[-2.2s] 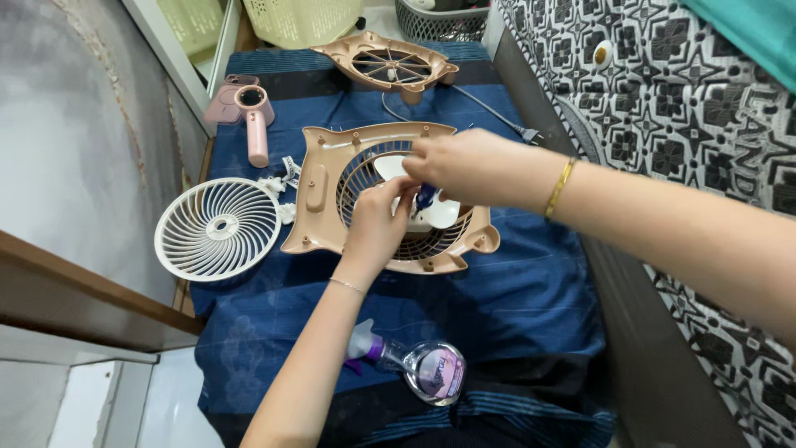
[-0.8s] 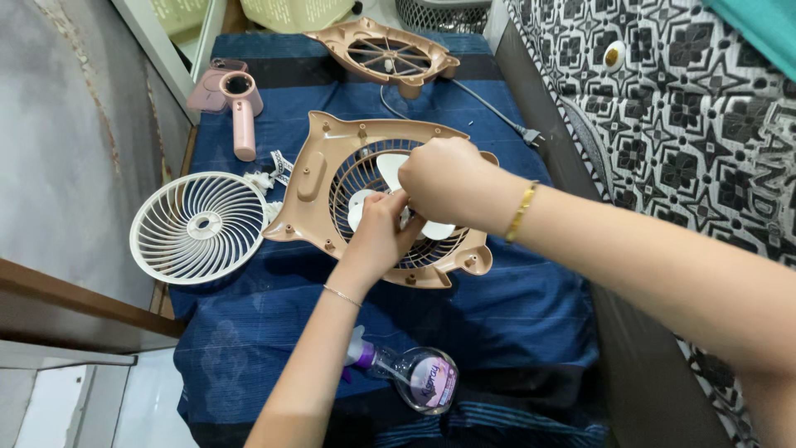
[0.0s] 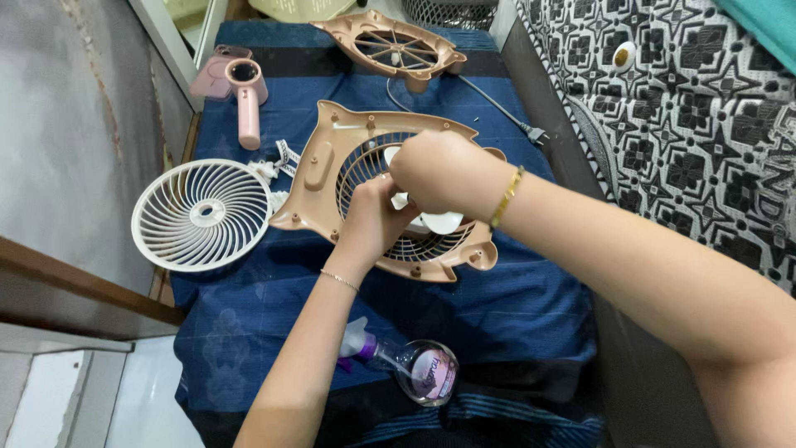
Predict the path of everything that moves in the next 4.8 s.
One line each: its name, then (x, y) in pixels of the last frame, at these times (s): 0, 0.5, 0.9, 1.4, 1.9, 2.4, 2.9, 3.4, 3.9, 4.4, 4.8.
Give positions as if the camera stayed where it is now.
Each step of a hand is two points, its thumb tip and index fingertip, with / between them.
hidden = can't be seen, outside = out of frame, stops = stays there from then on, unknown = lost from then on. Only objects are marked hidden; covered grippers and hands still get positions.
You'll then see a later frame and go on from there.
tan fan body with white blades: (391, 195) (388, 202) (384, 197) (385, 201) (390, 197) (391, 197) (403, 192) (412, 199) (410, 196) (407, 195) (399, 176)
tan owl-shaped fan front cover: (396, 49) (396, 49) (396, 49) (396, 49) (396, 49) (396, 49) (396, 49) (396, 49) (396, 49) (396, 49) (390, 32)
blue-handled knife: hidden hidden hidden hidden (432, 200) (498, 139) (501, 177) (525, 191) stops
left hand: (426, 203)/(421, 185) (432, 207)/(428, 176) (428, 207)/(423, 159) (424, 203)/(416, 187) (409, 214)/(410, 183) (366, 253)/(302, 243) (321, 197)/(291, 174) (334, 175)/(339, 186) (333, 175)/(341, 181) (320, 174)/(332, 184) (318, 166)/(329, 182)
right hand: (423, 199)/(426, 189) (434, 193)/(424, 175) (437, 192)/(440, 187) (429, 197)/(413, 178) (434, 193)/(469, 182) (515, 153)/(515, 176) (508, 187)/(520, 183) (453, 175)/(461, 146) (436, 219)/(448, 217) (393, 97)/(396, 85) (352, 88)/(362, 45)

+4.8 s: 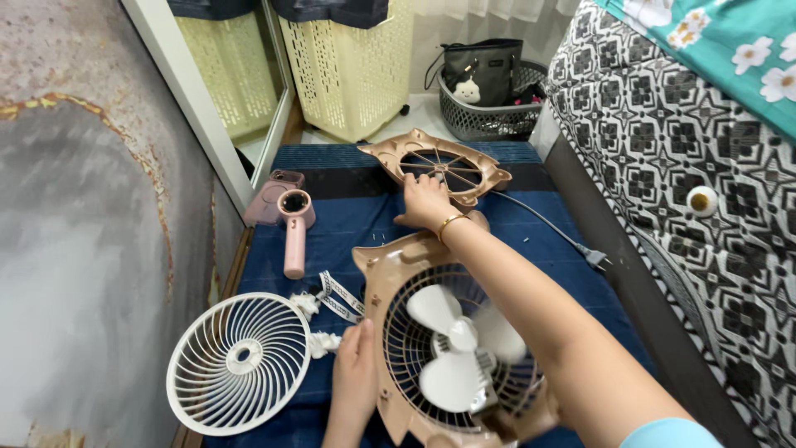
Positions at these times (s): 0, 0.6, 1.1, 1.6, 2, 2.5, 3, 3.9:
tan fan body with white blades: (455, 339) (464, 345) (467, 372) outside stops
tan owl-shaped fan front cover: (439, 168) (442, 181) (439, 183) (456, 301) (466, 301) (493, 237) (475, 325) (477, 344)
left hand: (367, 323)/(377, 334) (372, 321)/(381, 328) (365, 329)/(361, 317) (362, 439)/(369, 377) (372, 427)/(370, 393) (336, 377)/(332, 343) (379, 434)/(355, 379) (373, 438)/(380, 412)
right hand: (401, 221)/(412, 181) (410, 215)/(427, 204) (410, 327)/(435, 290) outside/(475, 445) outside/(492, 446) (682, 292)/(583, 274) (612, 316)/(570, 328) (541, 332)/(555, 310)

